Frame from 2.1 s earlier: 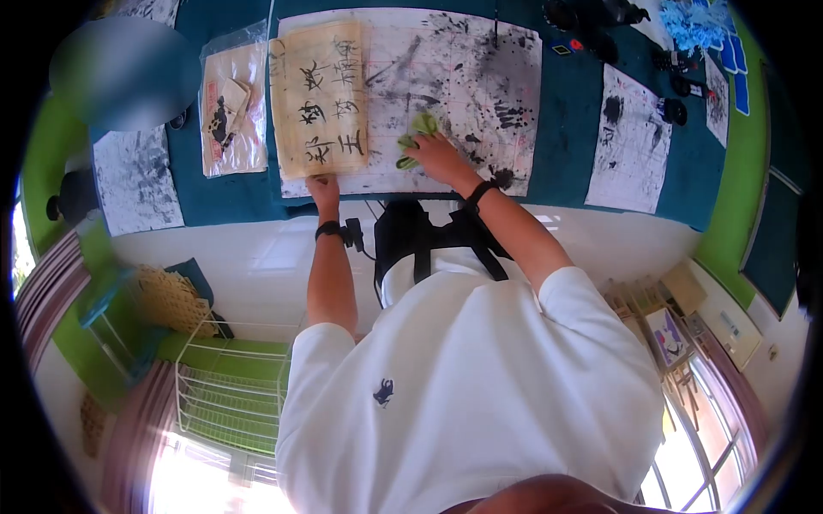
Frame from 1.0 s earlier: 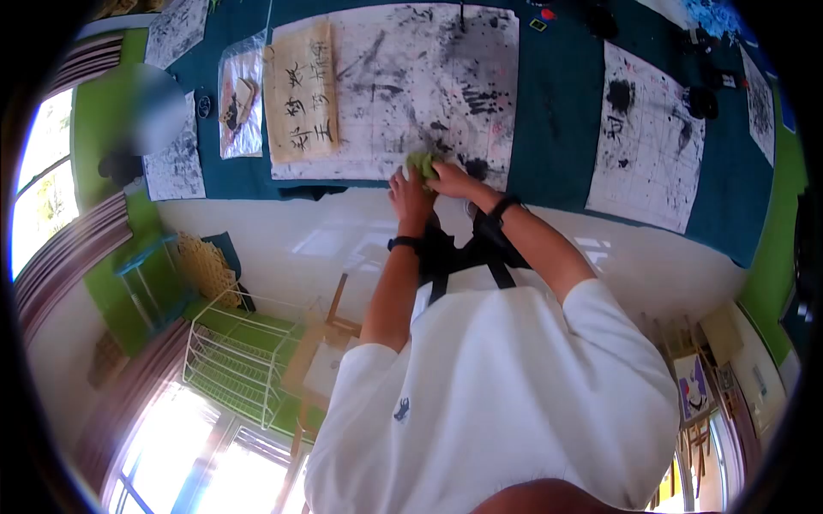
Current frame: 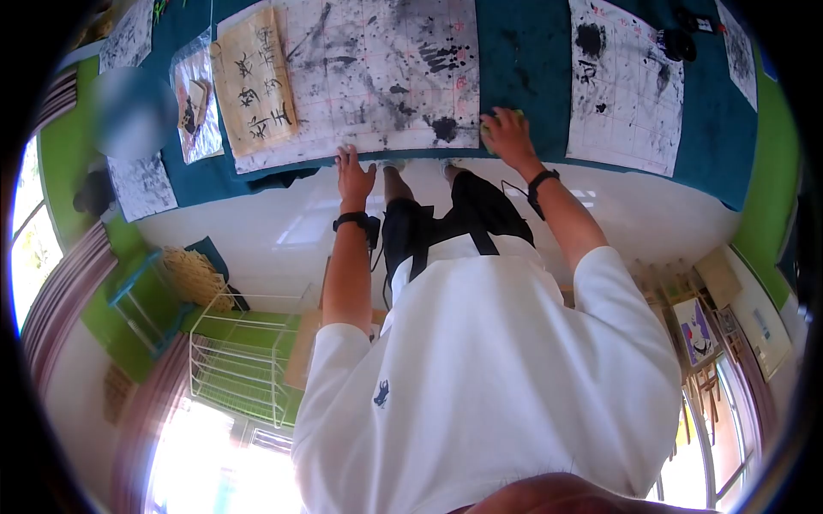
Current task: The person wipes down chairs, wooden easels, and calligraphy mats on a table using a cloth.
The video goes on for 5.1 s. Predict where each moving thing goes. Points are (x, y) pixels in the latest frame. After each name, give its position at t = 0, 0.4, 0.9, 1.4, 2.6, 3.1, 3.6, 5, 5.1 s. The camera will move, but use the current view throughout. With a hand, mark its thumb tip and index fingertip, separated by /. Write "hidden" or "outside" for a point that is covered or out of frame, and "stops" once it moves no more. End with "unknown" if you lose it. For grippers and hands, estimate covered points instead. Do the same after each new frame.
green cleaning cloth: (495, 130) (494, 119) (519, 146) (336, 239) (191, 221) (171, 190) (180, 184) (175, 192) (171, 194)
left hand: (374, 167)/(351, 143) (369, 169)/(349, 144) (395, 180)/(390, 158) (336, 266)/(322, 239) (179, 232)/(179, 231) (164, 186)/(156, 181) (184, 184)/(180, 180) (175, 199)/(168, 185) (172, 201)/(164, 186)
right hand: (485, 136)/(483, 119) (490, 128)/(491, 106) (515, 146)/(516, 116) (319, 228)/(334, 208) (212, 204)/(214, 197) (217, 197)/(218, 188) stops

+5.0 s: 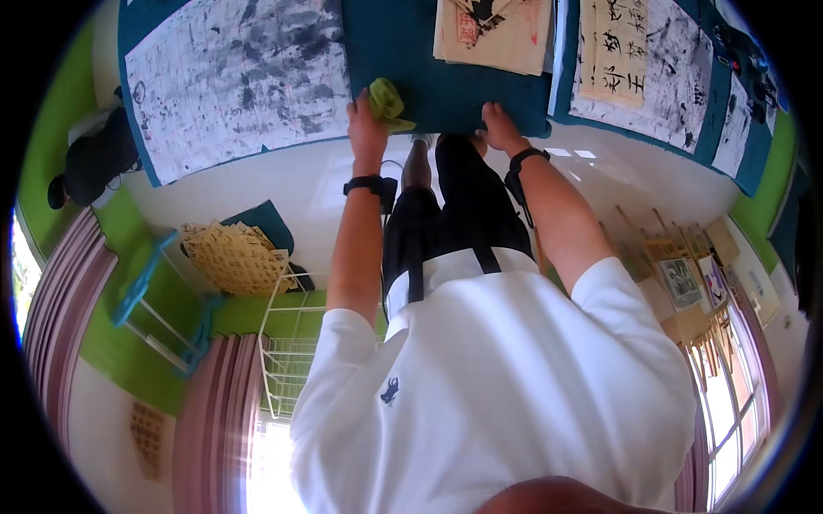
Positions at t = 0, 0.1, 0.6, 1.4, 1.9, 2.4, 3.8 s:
green cleaning cloth: (387, 104) (378, 105) (396, 112) (348, 115) (315, 111) (377, 109) (208, 144)
left hand: (380, 117)/(367, 87) (372, 120)/(357, 88) (406, 132)/(394, 96) (356, 126)/(338, 112) (329, 125)/(306, 109) (390, 126)/(375, 107) (223, 158)/(210, 146)
right hand: (480, 132)/(485, 113) (479, 133)/(485, 113) (479, 133)/(485, 110) (475, 127)/(488, 108) (478, 124)/(486, 113) (483, 141)/(480, 122) (262, 149)/(252, 146)

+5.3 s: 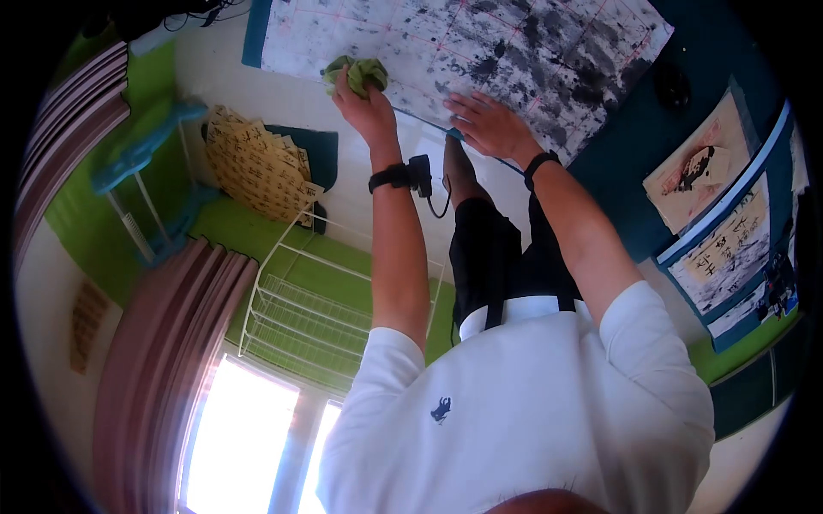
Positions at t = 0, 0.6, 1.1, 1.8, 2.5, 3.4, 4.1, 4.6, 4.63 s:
green cleaning cloth: (356, 75) (356, 48) (308, 47) (260, 35) (499, 87) (410, 46) outside outside outside
left hand: (373, 80)/(352, 66) (359, 61)/(356, 39) (319, 50)/(298, 42) (268, 37)/(250, 35) (481, 73)/(492, 77) (338, 29)/(314, 23) stops
right hand: (467, 136)/(455, 122) (465, 130)/(458, 124) (465, 131)/(457, 121) (466, 132)/(459, 122) (477, 141)/(484, 115) (429, 68)/(412, 46) outside outside outside

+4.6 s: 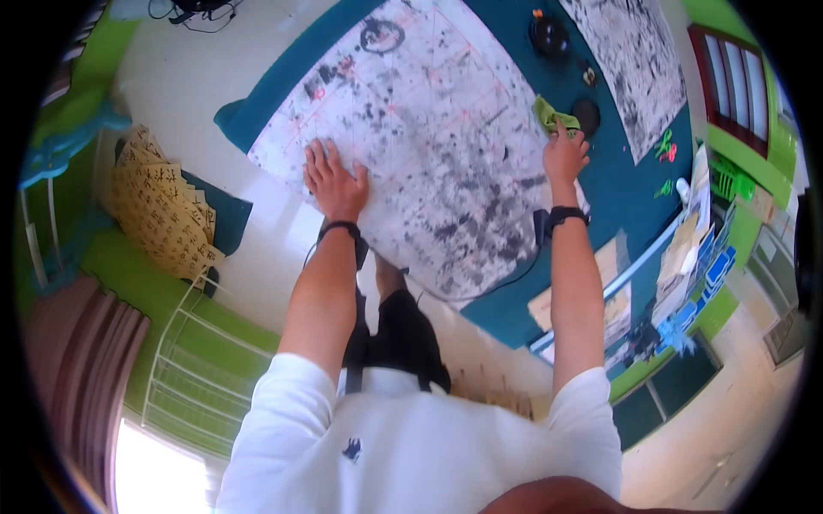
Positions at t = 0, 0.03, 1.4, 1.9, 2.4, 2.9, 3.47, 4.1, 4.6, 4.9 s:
green cleaning cloth: (556, 117) (557, 124) (487, 237) (509, 246) (428, 233) (411, 235) (406, 208) (415, 212) (371, 221) (394, 225)
ink-stained white calligraphy mat with red grid: (418, 148) (418, 148) (465, 180) (468, 202) stops
left hand: (354, 161)/(327, 140) (355, 163)/(328, 143) (422, 256)/(428, 243) (400, 199)/(421, 182) (371, 223)/(416, 179) (397, 252)/(430, 205) (397, 221)/(414, 199) (416, 228)/(429, 215) (376, 237)/(389, 210) (416, 247)/(438, 227)
right hand: (552, 132)/(556, 116) (553, 141)/(559, 126) (500, 229)/(500, 216) (523, 244)/(524, 239) (410, 252)/(415, 225) (406, 249)/(418, 225) (426, 223)/(441, 221) (420, 220)/(433, 212) (421, 221)/(438, 213) (427, 219)/(438, 212)

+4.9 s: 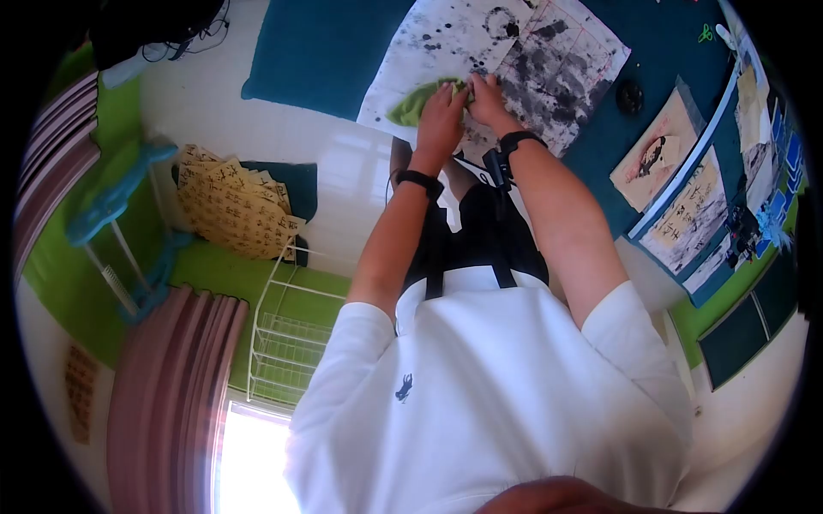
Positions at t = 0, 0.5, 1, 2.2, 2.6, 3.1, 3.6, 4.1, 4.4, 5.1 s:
green cleaning cloth: (419, 103) (361, 107) (331, 92) (338, 137) (401, 146) (468, 185) (436, 159) (419, 138) (434, 136) (502, 157)
ink-stained white calligraphy mat with red grid: (492, 71) (492, 71) (492, 71) (450, 47) (452, 60) (461, 54) (471, 60) (440, 39) (422, 36) (425, 38)
left hand: (451, 119)/(464, 91) (392, 119)/(398, 92) (314, 108)/(331, 83) (327, 116)/(329, 121) (400, 124)/(392, 134) (477, 174)/(469, 170) (443, 152)/(430, 136) (416, 139)/(423, 111) (430, 134)/(433, 104) (442, 140)/(433, 117)
right hand: (462, 99)/(470, 88) (458, 100)/(469, 93) (458, 100)/(474, 89) (425, 112)/(426, 107) (551, 177)/(555, 180) (533, 174)/(539, 175) (540, 163)/(540, 161) (459, 132)/(466, 113) (436, 131)/(437, 110) (508, 159)/(508, 153)

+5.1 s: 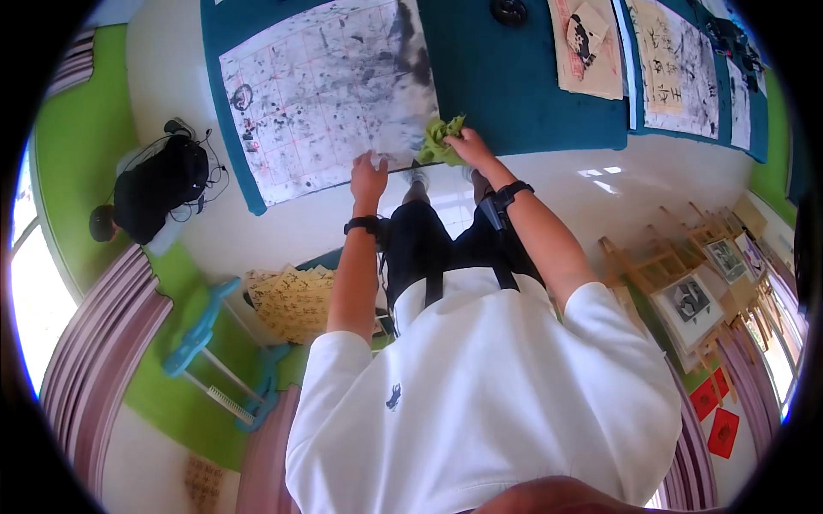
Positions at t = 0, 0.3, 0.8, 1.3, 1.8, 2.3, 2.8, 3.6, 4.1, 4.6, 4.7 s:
green cleaning cloth: (441, 141) (457, 135) (509, 102) (510, 88) (569, 116) (454, 102) (568, 126) (563, 128) (597, 139) (608, 125) (607, 129)
ink-stained white calligraphy mat with red grid: (337, 100) (370, 85) (373, 74) (353, 80) (344, 85) (342, 79) (343, 85) (400, 69) (449, 66) stops
left hand: (385, 161)/(369, 150) (434, 145)/(415, 130) (426, 146)/(420, 153) (402, 157)/(402, 165) (394, 162)/(392, 165) (382, 159)/(380, 157) (376, 143)/(377, 144) (440, 140)/(433, 139) (529, 156)/(520, 136) (557, 150)/(551, 120) (567, 152)/(560, 119)
right hand: (444, 139)/(446, 135) (456, 135)/(457, 121) (520, 113)/(522, 95) (497, 111)/(501, 85) (565, 135)/(571, 108) (458, 126)/(453, 97) (557, 140)/(569, 121) (565, 148)/(561, 122) (601, 157)/(593, 138) (615, 146)/(607, 136) (613, 148)/(605, 138)

